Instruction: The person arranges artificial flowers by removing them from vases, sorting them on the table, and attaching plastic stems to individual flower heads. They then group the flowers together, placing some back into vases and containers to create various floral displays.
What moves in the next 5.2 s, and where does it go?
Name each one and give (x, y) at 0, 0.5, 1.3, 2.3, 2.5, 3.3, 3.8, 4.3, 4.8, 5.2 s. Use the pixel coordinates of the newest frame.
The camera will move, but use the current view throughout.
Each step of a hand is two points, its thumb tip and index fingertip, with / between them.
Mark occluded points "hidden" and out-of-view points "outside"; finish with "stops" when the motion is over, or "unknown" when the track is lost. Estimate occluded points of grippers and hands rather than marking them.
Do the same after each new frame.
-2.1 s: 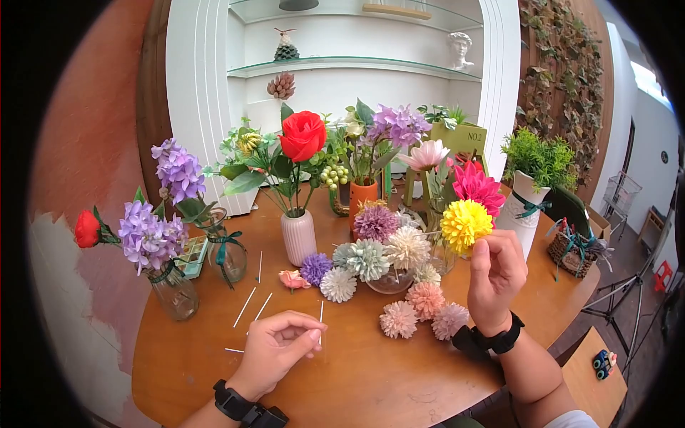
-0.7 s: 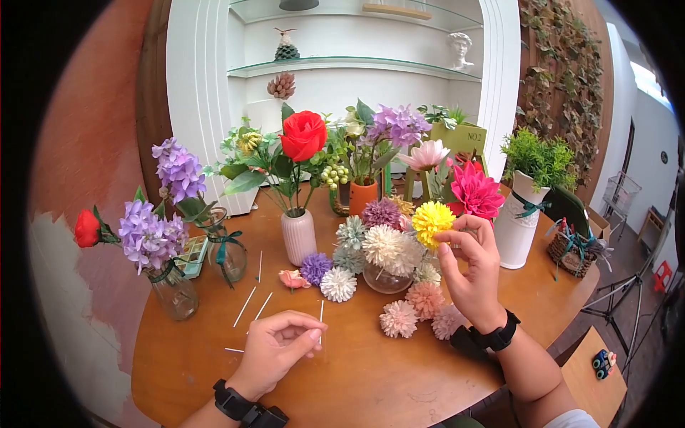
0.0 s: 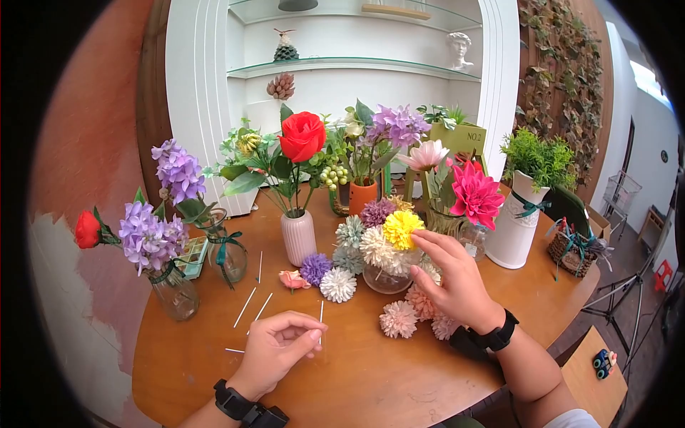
white pompom flower head: (337, 285) (337, 285) (337, 285) (301, 345) (304, 347) (333, 344) (295, 304) (303, 301) (306, 304) (311, 310)
white plastic stem: (321, 321) (321, 321) (321, 321) (321, 321) (321, 321) (358, 361) (342, 331) (347, 326) (347, 332) (349, 326)
left hand: (318, 333)/(321, 328) (297, 320)/(299, 316) (345, 324)/(361, 300) (314, 360)/(322, 336) (311, 363)/(324, 344) (340, 358)/(342, 351) (305, 325)/(302, 278) (312, 316)/(308, 289) (315, 313)/(311, 291) (313, 319)/(305, 283)
right hand: (418, 269)/(419, 239) (396, 320)/(392, 309) (389, 364)/(389, 352) (389, 364)/(400, 354) (387, 364)/(401, 355) (384, 377)/(375, 368) (382, 369)/(367, 356) stops

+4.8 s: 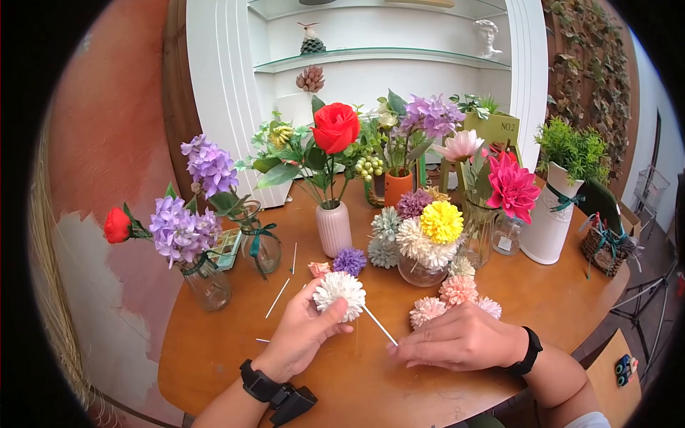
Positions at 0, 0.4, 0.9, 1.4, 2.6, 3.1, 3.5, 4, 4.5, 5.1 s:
left hand: (348, 305)/(345, 283) (346, 312)/(339, 274) (343, 317)/(350, 303) (346, 309)/(351, 286) (348, 312)/(351, 288) unknown

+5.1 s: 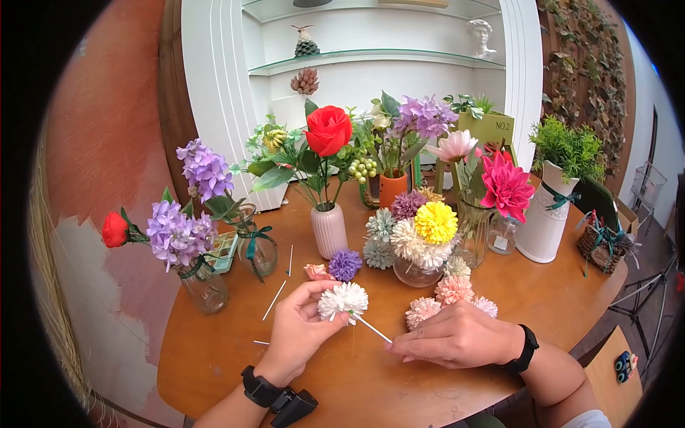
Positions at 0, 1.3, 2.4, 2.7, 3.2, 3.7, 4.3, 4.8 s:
white pompom flower head: (344, 303) (351, 304) hidden hidden (354, 306) hidden hidden (359, 314)
white plastic stem: (375, 330) (378, 329) (380, 331) (380, 331) (380, 332) (380, 333) (379, 333) (378, 353)
right hand: (412, 359)/(394, 347) (415, 358)/(401, 346) (412, 361)/(398, 350) (417, 359)/(402, 349) (413, 363)/(399, 351) (413, 364)/(398, 351) (413, 363)/(398, 351) (413, 350)/(396, 319)

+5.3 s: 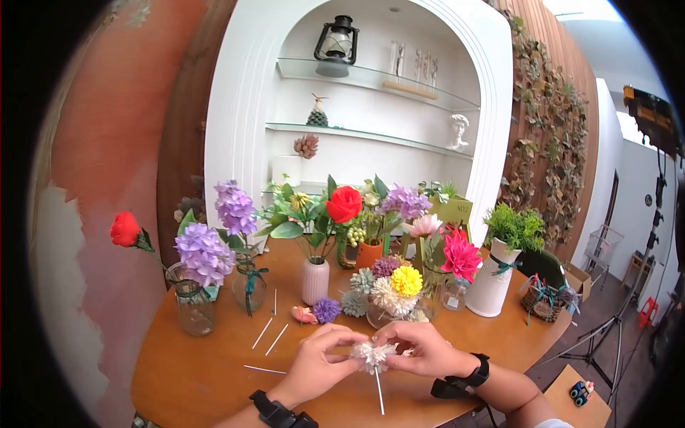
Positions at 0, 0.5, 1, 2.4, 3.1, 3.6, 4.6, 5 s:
white pompom flower head: (372, 355) (410, 232) (394, 242) (389, 268) stops
pale pink pompom flower head: (394, 350) (394, 350) (394, 350) (394, 350) (394, 350) (394, 350) (342, 352) (322, 345)
pale lilac pompom flower head: (439, 353) (439, 353) (439, 353) (439, 353) (439, 353) (439, 353) (367, 359) (343, 367)
peach pompom flower: (416, 336) (416, 336) (416, 336) (416, 336) (416, 336) (416, 336) (389, 339) (389, 337)
left hand: (359, 361)/(363, 339) (334, 329)/(338, 327) (328, 327)/(333, 330) unknown
right hand: (384, 360)/(375, 340) (424, 246)/(424, 232) (410, 255)/(405, 243) (398, 268)/(405, 269) (368, 309)/(370, 303) (409, 335)/(410, 333) (396, 363)/(404, 356) (373, 362)/(377, 355)

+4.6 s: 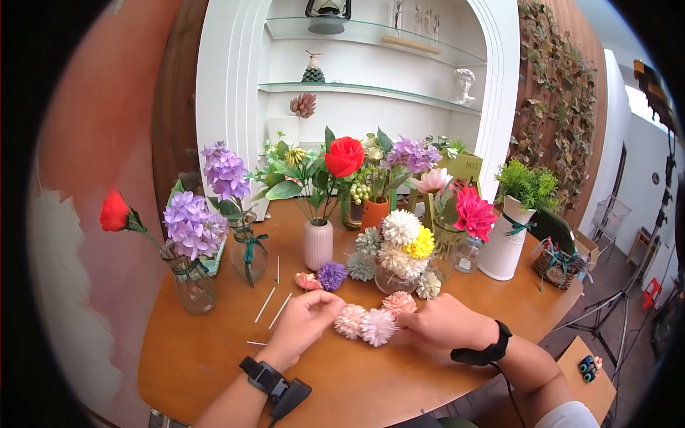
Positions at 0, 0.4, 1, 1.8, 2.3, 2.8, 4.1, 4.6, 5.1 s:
pale pink pompom flower head: (350, 321) (329, 313) (332, 304) (343, 327) (351, 324) (328, 311) (331, 311) (329, 317) (323, 301)
pale lilac pompom flower head: (377, 326) (357, 333) (359, 323) (333, 311) (337, 312) (311, 305) (309, 303) (307, 292) hidden
left hand: (339, 301)/(343, 307) (349, 338)/(347, 326) (355, 339)/(363, 320) (336, 336)/(339, 316) (348, 333)/(348, 316) (331, 318)/(327, 306) (330, 315)/(325, 285) (338, 338)/(340, 313) (324, 311)/(327, 288)
right hand: (408, 332)/(416, 324) (383, 332)/(386, 324) (400, 332)/(399, 323) (399, 321)/(401, 315) (400, 326)/(404, 322) (402, 330)/(413, 326) (403, 321)/(404, 317) (406, 325)/(410, 318) (406, 329)/(409, 321)

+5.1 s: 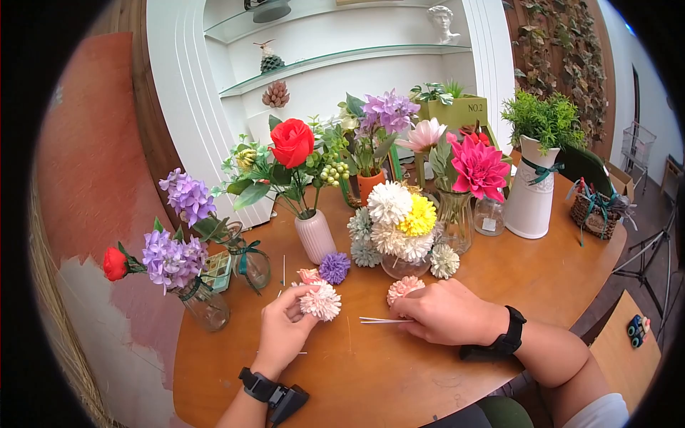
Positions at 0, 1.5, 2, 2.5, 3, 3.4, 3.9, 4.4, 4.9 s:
white plastic stem: (382, 322) (379, 325) (379, 317) (366, 311) (353, 312) (350, 320) (354, 320) (359, 322) (359, 325)
white plastic stem: (378, 318) (377, 322) (378, 310) (378, 311) (367, 313) (357, 318) (359, 318) (366, 319) (366, 319)
left hand: (319, 314)/(318, 288) (317, 308)/(312, 286) (311, 311)/(311, 295) (322, 309)/(309, 298) (319, 308)/(311, 296) (322, 310)/(314, 297) (324, 311)/(316, 300) stops
right hand: (410, 326)/(413, 316) (410, 324)/(413, 317) (413, 339)/(410, 330) (406, 339)/(398, 332) (401, 341)/(372, 330) (394, 335)/(362, 315) (406, 342)/(379, 341) stops

